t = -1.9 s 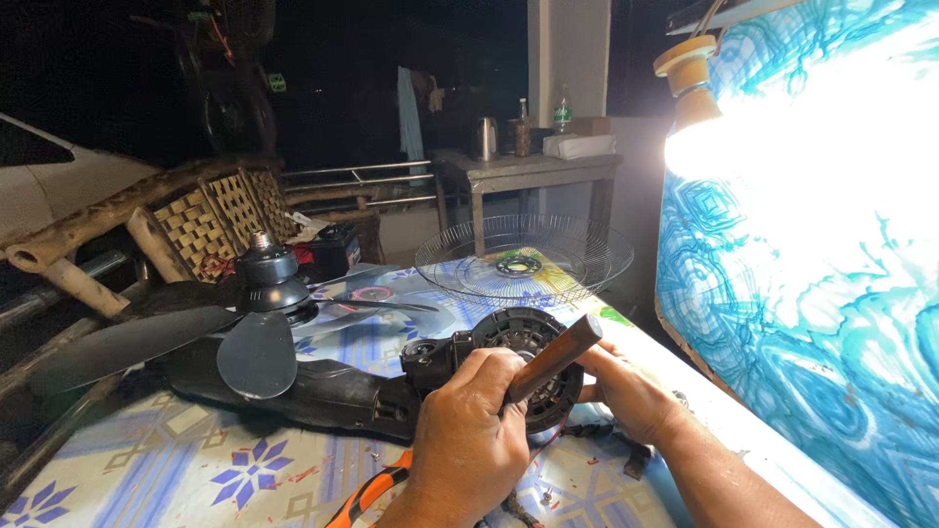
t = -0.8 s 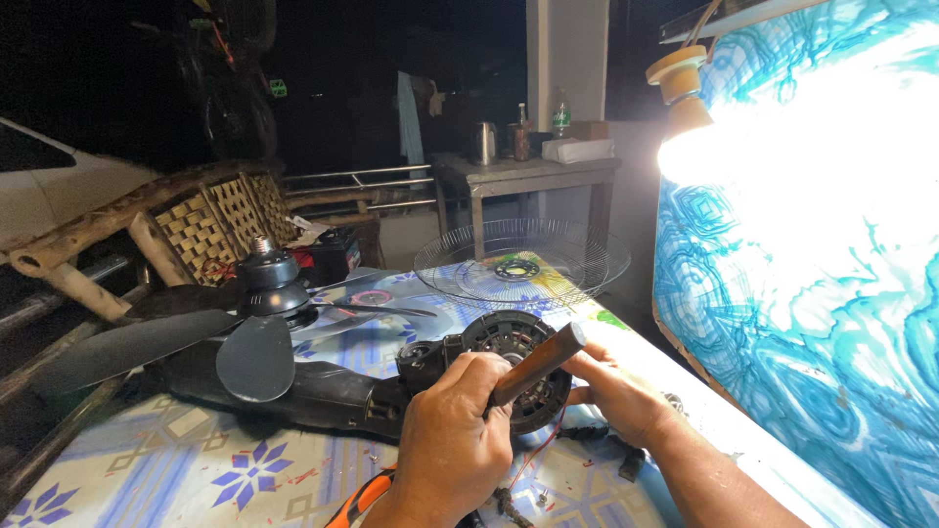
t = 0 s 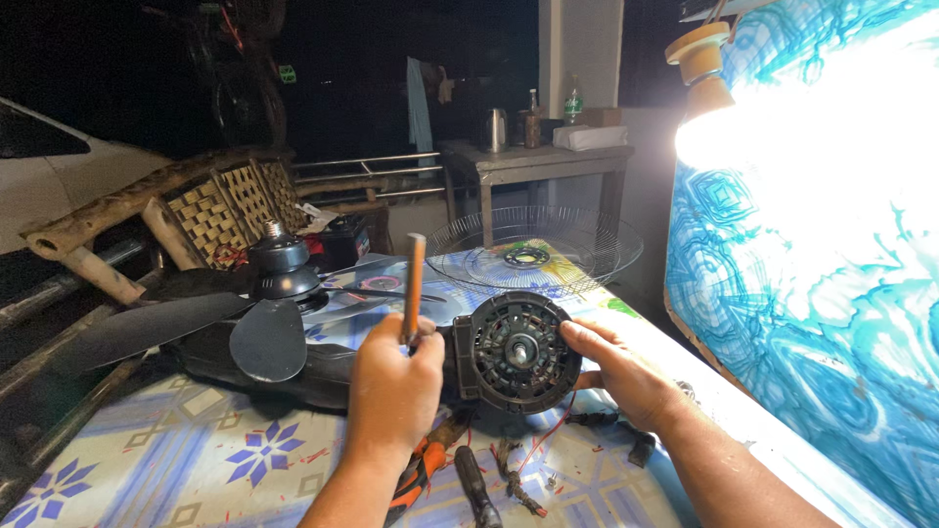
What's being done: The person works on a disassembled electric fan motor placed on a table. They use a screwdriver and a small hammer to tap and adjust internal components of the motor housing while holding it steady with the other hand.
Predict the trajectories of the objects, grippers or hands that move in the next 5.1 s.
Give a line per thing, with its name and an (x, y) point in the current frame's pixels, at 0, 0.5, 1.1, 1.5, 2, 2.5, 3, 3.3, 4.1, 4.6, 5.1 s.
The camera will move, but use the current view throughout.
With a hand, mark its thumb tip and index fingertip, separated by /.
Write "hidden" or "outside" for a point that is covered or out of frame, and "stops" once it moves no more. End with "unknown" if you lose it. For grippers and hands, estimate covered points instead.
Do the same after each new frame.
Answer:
black fan motor housing: (518, 352) (537, 356) (547, 356) (545, 361) (546, 359) (550, 359) (552, 356) stops
rusty flat metal file: (412, 296) (476, 336) (493, 336) (482, 343) (475, 325) (480, 319) (472, 323) (462, 321) (455, 318) (456, 317) (467, 315)
left hand: (433, 331)/(431, 330) (476, 366)/(466, 339) (499, 367)/(462, 333) (505, 370)/(457, 332) (506, 341)/(474, 343) (516, 336)/(497, 332) (497, 326)/(489, 312) (493, 332)/(480, 319) (498, 335)/(482, 323) (504, 335)/(488, 327) (509, 335)/(489, 333)
right hand: (572, 325)/(547, 333) (590, 332)/(561, 333) (600, 329)/(569, 328) (600, 334)/(569, 333) (601, 336)/(571, 338) (603, 334)/(569, 338) (609, 330)/(574, 334) (603, 318)/(566, 332) (597, 311)/(564, 337) (595, 307)/(561, 324) (601, 305)/(568, 314)

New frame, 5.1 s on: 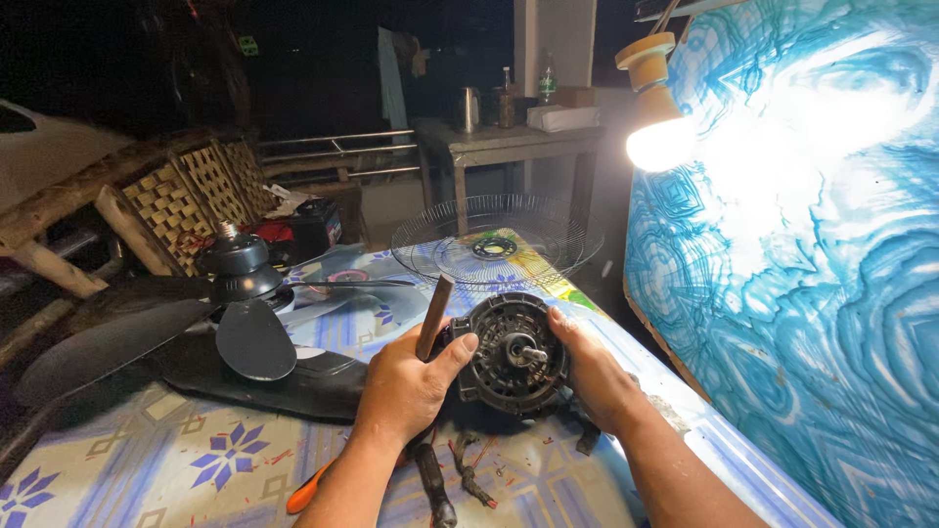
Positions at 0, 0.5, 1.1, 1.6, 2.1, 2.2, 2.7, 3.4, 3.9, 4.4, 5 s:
black fan motor housing: (515, 353) (512, 356) (515, 352) (512, 350) (502, 360) (501, 358) (498, 355) stops
rusty flat metal file: (433, 321) (434, 325) (453, 331) (520, 352) (424, 325) (433, 329) (410, 329) stops
left hand: (471, 342)/(455, 336) (478, 343)/(453, 325) (476, 338)/(453, 317) (525, 376)/(499, 325) (449, 337)/(435, 333) (448, 354)/(441, 354) (438, 344)/(438, 334) (438, 346)/(436, 333) (436, 341)/(433, 339) (432, 340)/(430, 340) (437, 330)/(428, 328)
right hand: (559, 309)/(531, 316) (565, 343)/(549, 342) (561, 339)/(550, 336) (556, 340)/(547, 343) (549, 344)/(540, 344) (549, 344)/(538, 341) (538, 364)/(526, 332) (543, 356)/(524, 341) (544, 372)/(539, 331) (522, 473)/(514, 462) (516, 492)/(500, 477)

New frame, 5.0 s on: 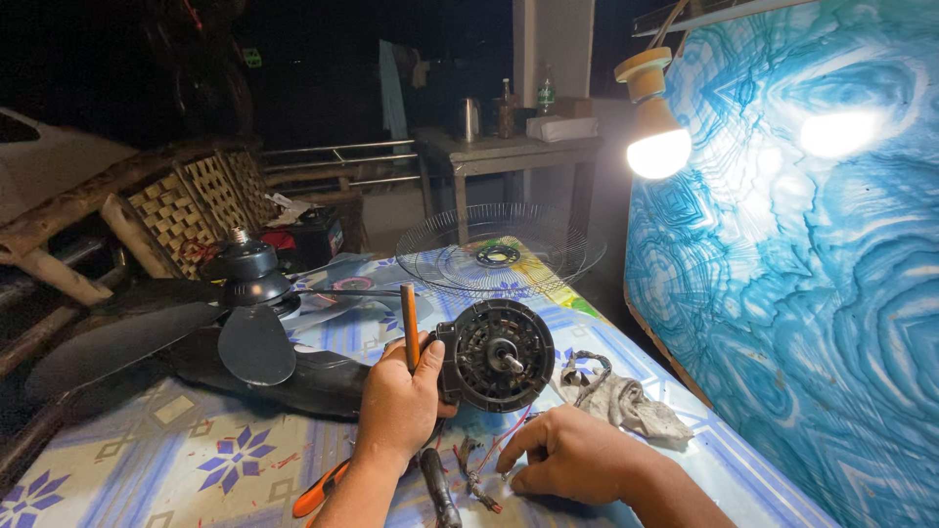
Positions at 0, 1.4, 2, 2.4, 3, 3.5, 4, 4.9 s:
rusty flat metal file: (411, 330) (413, 331) (419, 334) (418, 334) (390, 329) (388, 333) (392, 331) (395, 329)
left hand: (442, 331)/(433, 329) (437, 342)/(436, 340) (442, 348)/(440, 339) (439, 350)/(439, 340) (420, 353)/(434, 345) (419, 348)/(434, 344) stops
right hand: (519, 489)/(503, 475) (544, 351)/(534, 345) (548, 350)/(534, 348) (548, 352)/(535, 347) (551, 356)/(538, 341) (541, 362)/(531, 356) (546, 367)/(537, 365) (543, 351)/(535, 369)

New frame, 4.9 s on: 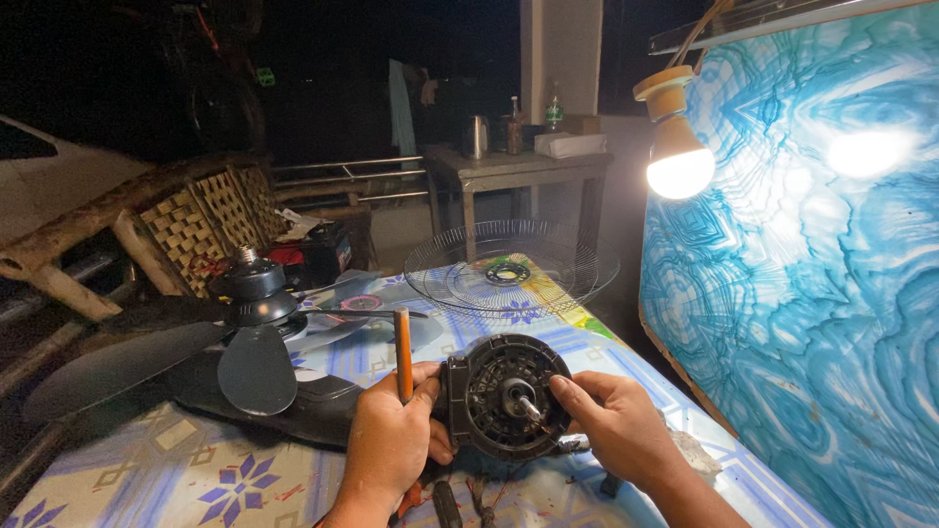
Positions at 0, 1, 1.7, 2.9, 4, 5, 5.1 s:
rusty flat metal file: (403, 358) (419, 359) (435, 371) (429, 375) (430, 370) stops
left hand: (436, 379)/(443, 374) (443, 388)/(449, 368) (441, 419)/(454, 372) (434, 416)/(448, 378) (438, 409)/(454, 368) stops
right hand: (558, 382)/(548, 400) (554, 376)/(547, 383) (557, 367)/(551, 379) (561, 367)/(551, 372) (557, 376)/(555, 364) (563, 400)/(559, 383) (559, 401)/(555, 385)

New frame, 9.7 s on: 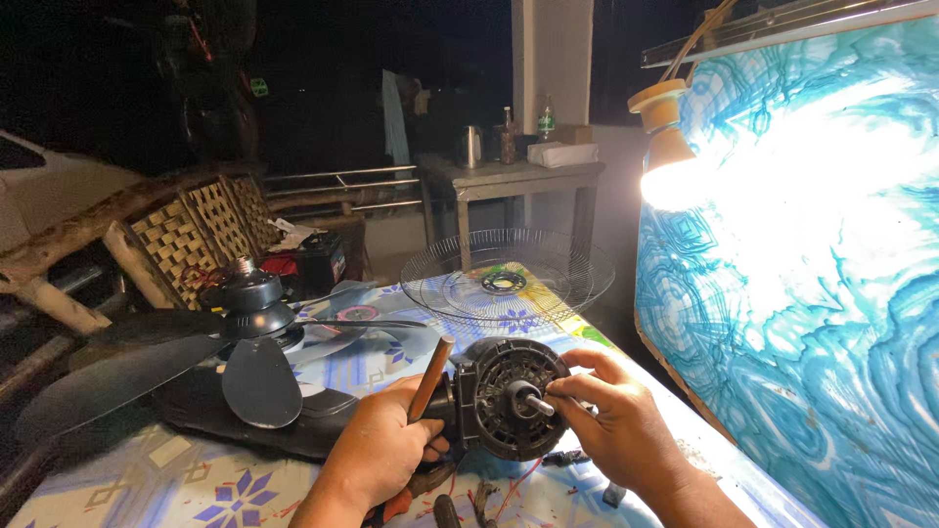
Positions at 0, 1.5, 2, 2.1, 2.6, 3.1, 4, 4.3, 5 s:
rusty flat metal file: (427, 381) (427, 381) (425, 380) (425, 381) (424, 380) (400, 374) (383, 344) (418, 369) (371, 409)
left hand: (433, 425)/(451, 391) (434, 421)/(447, 390) (438, 422)/(444, 389) (435, 424)/(444, 391) (432, 424)/(440, 390) (423, 421)/(435, 389) (398, 352)/(389, 380) (425, 391)/(397, 394) (495, 418)/(465, 356)
right hand: (553, 403)/(551, 393) (559, 399)/(550, 386) (556, 400)/(550, 385) (554, 401)/(552, 384) (554, 399)/(552, 384) (550, 394)/(542, 359) (554, 392)/(529, 371) stops

